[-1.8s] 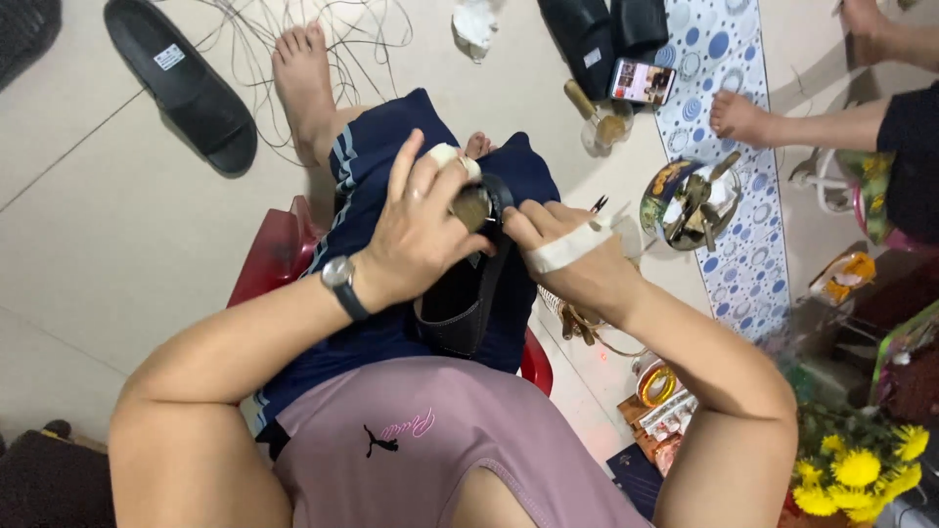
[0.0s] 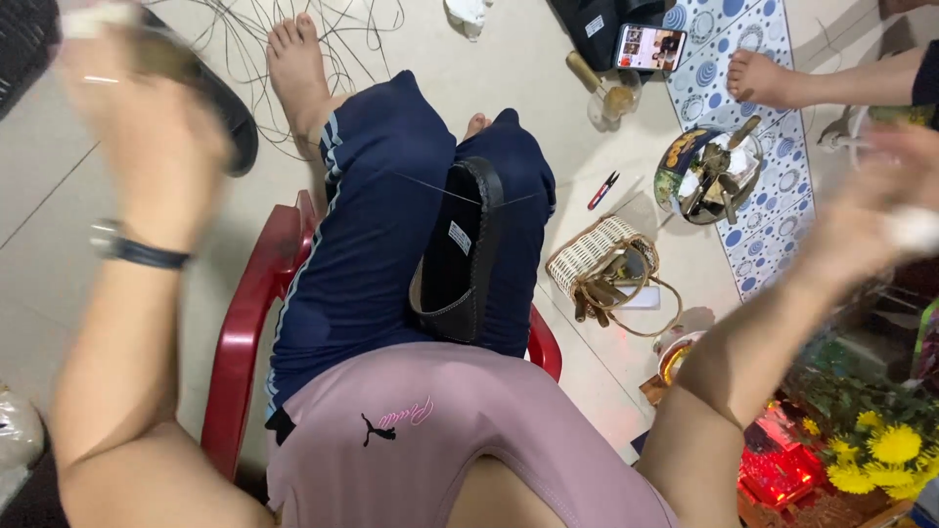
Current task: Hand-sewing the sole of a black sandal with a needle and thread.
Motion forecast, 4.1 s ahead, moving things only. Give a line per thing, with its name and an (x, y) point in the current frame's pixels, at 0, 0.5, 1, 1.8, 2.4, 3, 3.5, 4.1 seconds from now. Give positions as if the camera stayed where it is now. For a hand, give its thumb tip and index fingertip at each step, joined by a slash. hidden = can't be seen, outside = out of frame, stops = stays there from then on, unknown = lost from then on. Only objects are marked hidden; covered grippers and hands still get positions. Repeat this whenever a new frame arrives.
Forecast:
black slide sandal: (461, 249) (462, 254) (469, 274) (450, 277) (468, 303) (481, 286) (481, 286) (489, 266)
wooden-handled sewing awl: hidden hidden (485, 186) hidden hidden hidden (548, 310) (535, 268)
thin dark sewing thread: (440, 189) hidden hidden hidden hidden hidden (431, 238) hidden
left hand: (215, 105)/(201, 57) (502, 119)/(507, 141) (477, 207)/(495, 195) (432, 362)/(433, 359) (458, 340)/(476, 336) (501, 392)/(496, 389) (163, 191)/(114, 175) (486, 281)/(504, 218)
right hand: (889, 186)/(872, 152) (503, 203)/(494, 189) (482, 215)/(477, 159) (486, 274)/(487, 235) (493, 290)/(510, 234) (516, 362)/(515, 353) (545, 315)/(543, 307) (537, 286)/(515, 258)

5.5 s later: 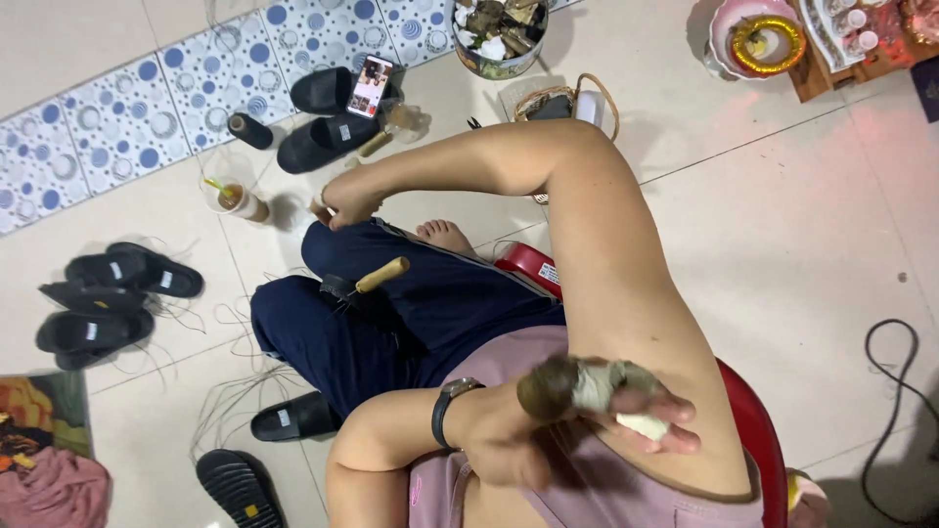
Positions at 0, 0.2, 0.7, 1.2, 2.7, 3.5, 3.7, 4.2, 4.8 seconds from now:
wooden-handled sewing awl: (379, 276) (379, 276) (379, 276) (379, 276) (379, 276) hidden hidden hidden (349, 281)
left hand: (540, 488)/(649, 396) (480, 444)/(636, 374) (555, 390)/(637, 348) (375, 208)/(382, 171) (254, 206)/(198, 153) (353, 308)/(348, 313) (344, 308)/(350, 319) (359, 305)/(354, 321) (340, 300)/(327, 294)
right hand: (333, 229)/(335, 226) (351, 236)/(348, 237) (336, 242)/(335, 246) (285, 232)/(242, 229) (300, 227)/(281, 218) (359, 287)/(343, 280) (372, 284)/(345, 278) (352, 293)/(343, 288) (363, 284)/(342, 279)

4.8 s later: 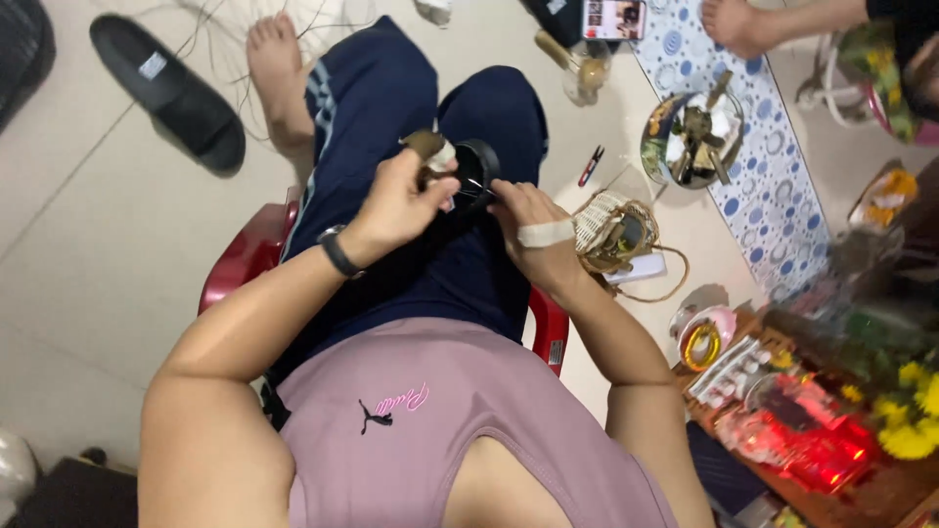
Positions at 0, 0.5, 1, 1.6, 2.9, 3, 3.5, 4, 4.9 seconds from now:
black slide sandal: (472, 176) (473, 162) (476, 167) (482, 155) (458, 177) (461, 179) (465, 150) (446, 168) (482, 156)
wooden-handled sewing awl: (490, 191) (509, 190) (528, 190) (526, 190) (539, 214) (536, 209) (523, 179) (516, 186) (512, 212)
left hand: (459, 186)/(459, 166) (468, 177)/(461, 151) (479, 183)/(465, 173) (487, 202)/(476, 153) (435, 169)/(405, 117) (446, 177)/(422, 188) (465, 198)/(462, 170) (387, 147)/(393, 59) (488, 190)/(478, 144)
right hand: (490, 206)/(490, 183) (543, 215)/(514, 182) (521, 204)/(494, 177) (517, 210)/(497, 178) (525, 221)/(534, 174) (495, 206)/(491, 171) (490, 183)/(487, 145) (520, 201)/(480, 172) (491, 199)/(491, 177)

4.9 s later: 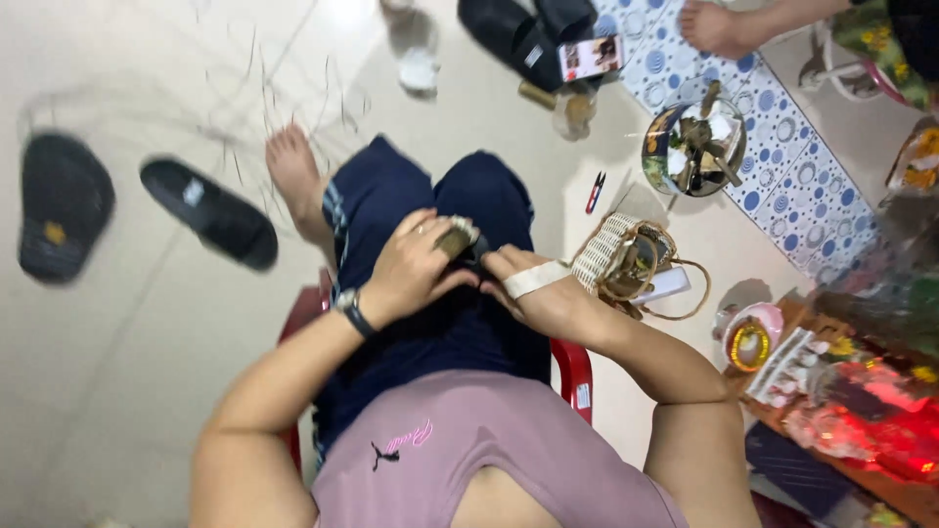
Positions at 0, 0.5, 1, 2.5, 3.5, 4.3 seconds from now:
black slide sandal: (469, 258) (490, 264) (476, 280) (477, 308) (465, 300) (468, 298)
left hand: (483, 279)/(467, 241) (494, 291)/(483, 232) (483, 303)/(472, 248) (488, 321)/(476, 266) (479, 322)/(467, 261) (481, 321)/(468, 259)
right hand: (486, 287)/(484, 266) (546, 196)/(537, 190) (507, 216)/(505, 208) outside outside outside

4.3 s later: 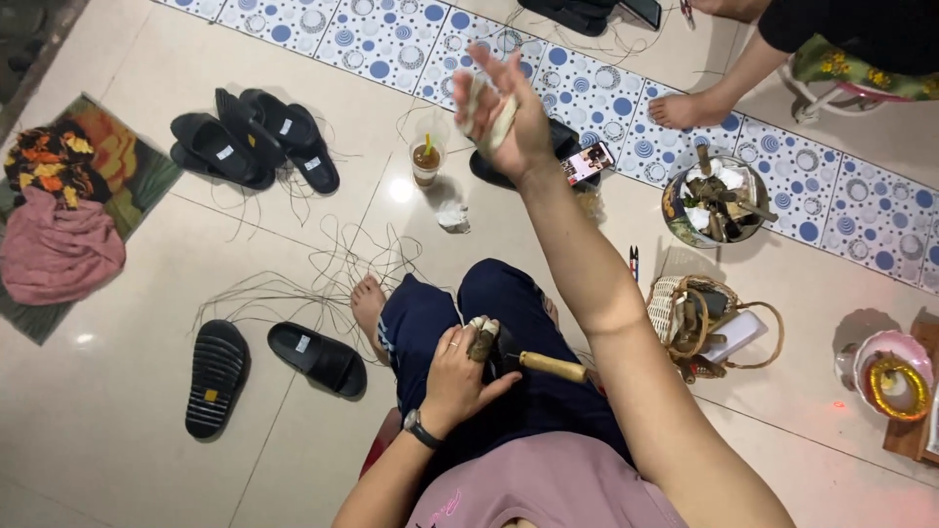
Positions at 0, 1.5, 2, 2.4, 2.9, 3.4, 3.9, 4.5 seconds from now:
black slide sandal: (500, 352) (502, 354) (500, 348) (505, 351) (502, 357) (506, 361) (500, 359) (524, 354)
right hand: (510, 61)/(470, 55) (539, 49)/(482, 35) (552, 43)/(501, 24) (482, 185)/(455, 162) (444, 265)/(436, 256) (499, 169)/(457, 133) (537, 415)/(503, 364) (556, 366)/(533, 357)

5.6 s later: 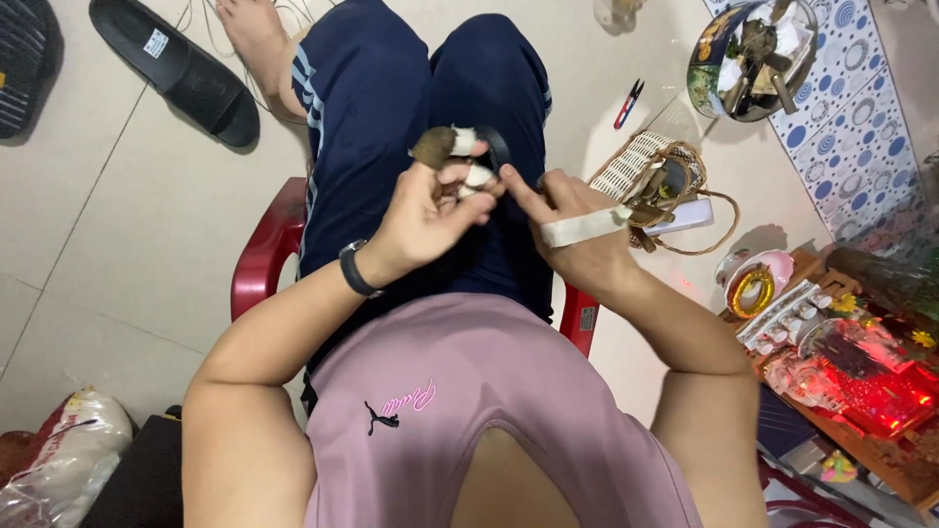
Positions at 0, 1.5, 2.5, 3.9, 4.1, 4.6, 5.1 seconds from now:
black slide sandal: (490, 158) (465, 180) (475, 165) (474, 163) (482, 167) (470, 181) (455, 181)
wooden-handled sewing awl: (544, 191) hidden (545, 172) hidden hidden hidden (831, 189)
thin dark sewing thread: hidden hidden (454, 175) hidden hidden hidden (380, 137)
left hand: (488, 194)/(479, 160) (435, 208)/(421, 175) (443, 182)/(441, 144) (491, 186)/(482, 150) (480, 198)/(463, 158) (467, 226)/(461, 195) (287, 111)/(286, 116)
right hand: (534, 202)/(506, 171) (508, 212)/(506, 160) (538, 176)/(497, 165) (611, 210)/(564, 180) (499, 219)/(495, 212) (492, 238)/(484, 240) (915, 172)/(908, 135)

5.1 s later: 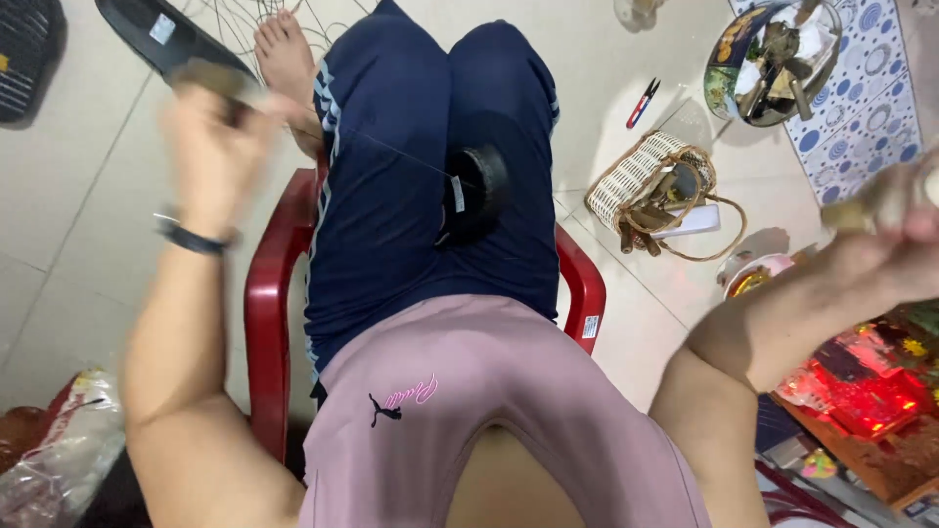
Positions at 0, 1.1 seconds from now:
wooden-handled sewing awl: (848, 217) (536, 186)
thin dark sewing thread: (399, 153) (428, 164)
left hand: (303, 118)/(301, 124) (181, 114)/(132, 56)
right hand: (938, 218)/(936, 179) (537, 189)/(507, 181)

